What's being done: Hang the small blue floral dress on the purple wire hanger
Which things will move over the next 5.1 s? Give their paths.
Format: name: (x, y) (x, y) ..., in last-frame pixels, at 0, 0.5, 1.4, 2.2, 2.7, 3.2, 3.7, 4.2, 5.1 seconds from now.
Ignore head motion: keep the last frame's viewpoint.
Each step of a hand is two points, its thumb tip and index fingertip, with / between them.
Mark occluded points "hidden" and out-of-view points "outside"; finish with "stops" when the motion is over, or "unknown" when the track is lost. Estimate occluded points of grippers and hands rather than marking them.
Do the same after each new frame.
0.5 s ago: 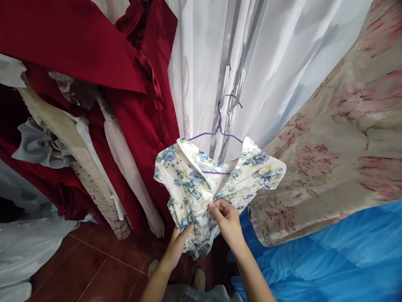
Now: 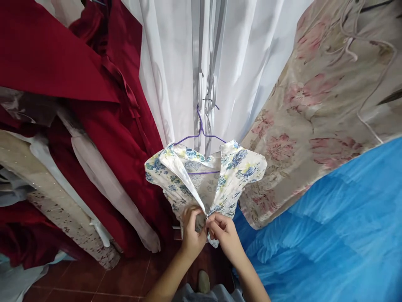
small blue floral dress: (204, 189) (202, 188) (201, 185) (207, 206) (222, 227) (252, 217) (209, 196) (196, 187) (199, 214)
purple wire hanger: (202, 146) (202, 146) (202, 146) (202, 146) (202, 146) (202, 146) (202, 146) (202, 146) (157, 159)
left hand: (205, 219)/(202, 214) (203, 223)/(208, 226) (205, 157)/(208, 158) (172, 180)/(173, 183) (228, 197)/(231, 203) (227, 224)/(219, 232) (170, 195)/(163, 201) (155, 139)/(154, 134) (158, 142)/(155, 156)
right hand: (207, 219)/(209, 230) (207, 168)/(206, 175) (212, 163)/(210, 170) (235, 196)/(235, 205) (222, 218)/(210, 213) (270, 183)/(277, 189) (234, 148)/(230, 144) (239, 152)/(232, 149) (253, 201)/(214, 200)

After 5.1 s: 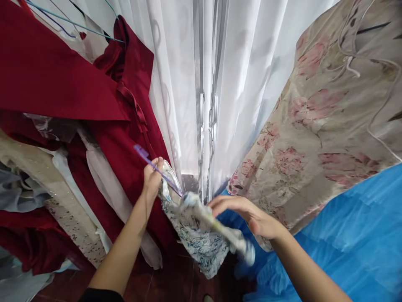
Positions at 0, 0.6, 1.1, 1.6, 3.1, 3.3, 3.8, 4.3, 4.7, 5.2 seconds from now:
small blue floral dress: (201, 231) (194, 243) (210, 215) (212, 213) (206, 201) (208, 201) (205, 204) (203, 203) (205, 197) (198, 192)
purple wire hanger: (160, 174) (209, 200) (213, 154) (208, 158) stops
left hand: (162, 156)/(160, 169) (218, 185)/(224, 181) (154, 199)/(169, 193) (177, 221)/(175, 211) (208, 239)/(205, 224) (210, 237)/(210, 232) (206, 237)/(205, 241) (213, 238)/(210, 246) (204, 226)/(204, 224) (175, 152)/(178, 150)
right hand: (251, 224)/(213, 219) (269, 216)/(264, 213) (272, 191)/(273, 189) (275, 191)/(276, 188) (207, 238)/(210, 247) (208, 238)/(211, 246) (206, 236)/(209, 241) (213, 188)/(217, 202) (210, 167)/(210, 174) (204, 181)/(208, 190)

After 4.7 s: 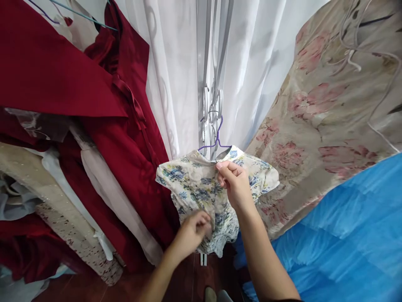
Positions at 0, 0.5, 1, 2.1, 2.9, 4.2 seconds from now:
small blue floral dress: (214, 193) (206, 189) (219, 217) (252, 229) (217, 199) (215, 198)
left hand: (210, 222)/(210, 220) (181, 148)/(183, 146) (175, 188)/(175, 189) (227, 228)/(218, 237) (160, 184)/(160, 182) (177, 152)/(179, 151)
right hand: (218, 163)/(217, 170) (210, 177)/(214, 186) (224, 206)/(231, 216) (269, 185)/(266, 188) (247, 161)/(238, 159) (259, 165)/(252, 167)

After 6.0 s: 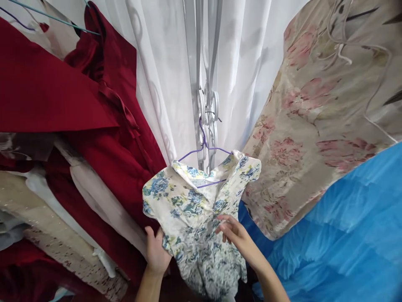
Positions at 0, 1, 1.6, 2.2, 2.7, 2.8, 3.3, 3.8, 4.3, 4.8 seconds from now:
small blue floral dress: (202, 220) (208, 198) (210, 200) (202, 192) (214, 233) (222, 241) (271, 256) (223, 220) (203, 205) (208, 207)
left hand: (173, 218)/(178, 208) (217, 227)/(218, 232) (202, 198)/(203, 185) (126, 168)/(131, 173) (209, 204)/(212, 209) (225, 215)/(233, 224) (243, 286)/(237, 272) (185, 208)/(184, 211) (141, 179)/(148, 177) (164, 161)/(161, 143)
right hand: (221, 225)/(217, 220) (217, 214)/(219, 221) (211, 170)/(209, 175) (207, 199)/(213, 206) (217, 243)/(216, 230) (217, 248)/(214, 234) (290, 235)/(296, 240) (240, 155)/(238, 156) (230, 163)/(226, 161) (240, 159)/(227, 159)

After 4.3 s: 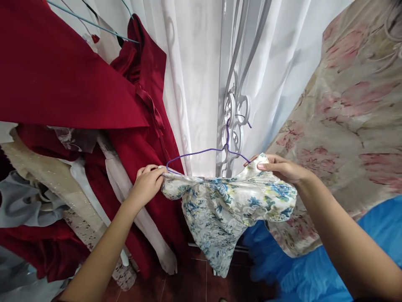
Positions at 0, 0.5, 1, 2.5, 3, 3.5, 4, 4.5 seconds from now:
small blue floral dress: (225, 208) (231, 211) (241, 212) (234, 223) (215, 209) (210, 215) (215, 217) (240, 205)
purple wire hanger: (221, 156) (221, 156) (225, 143) (238, 167) (238, 160) (237, 162) (237, 162) (228, 165)
left hand: (163, 176)/(169, 174) (189, 160)/(187, 142) (183, 152)/(189, 154) unknown
right hand: (258, 167)/(252, 165) (269, 165)/(252, 163) (300, 159)/(298, 169) (304, 193)/(296, 193) (229, 219)/(228, 226) (220, 215)/(222, 224) (230, 227)/(234, 237) (245, 239)/(248, 250)

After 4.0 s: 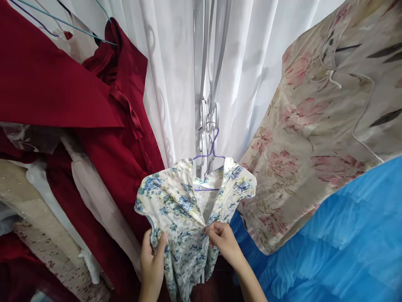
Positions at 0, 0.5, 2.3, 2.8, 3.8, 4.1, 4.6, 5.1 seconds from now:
small blue floral dress: (192, 220) (215, 206) (207, 203) (219, 247) (244, 231) (217, 223) (201, 211) (208, 209)
left hand: (167, 235)/(160, 228) (216, 242)/(216, 246) (142, 175)/(143, 177) (204, 216)/(205, 219) (217, 238)/(208, 250) (188, 213)/(186, 217) (145, 170)/(150, 171) (171, 157)/(170, 161)
right hand: (206, 229)/(209, 239) (217, 239)/(221, 250) (203, 219)/(209, 228) (234, 273)/(234, 270) (258, 174)/(260, 176) (235, 167)/(234, 169) (237, 167)/(234, 166) (248, 182)/(241, 180)

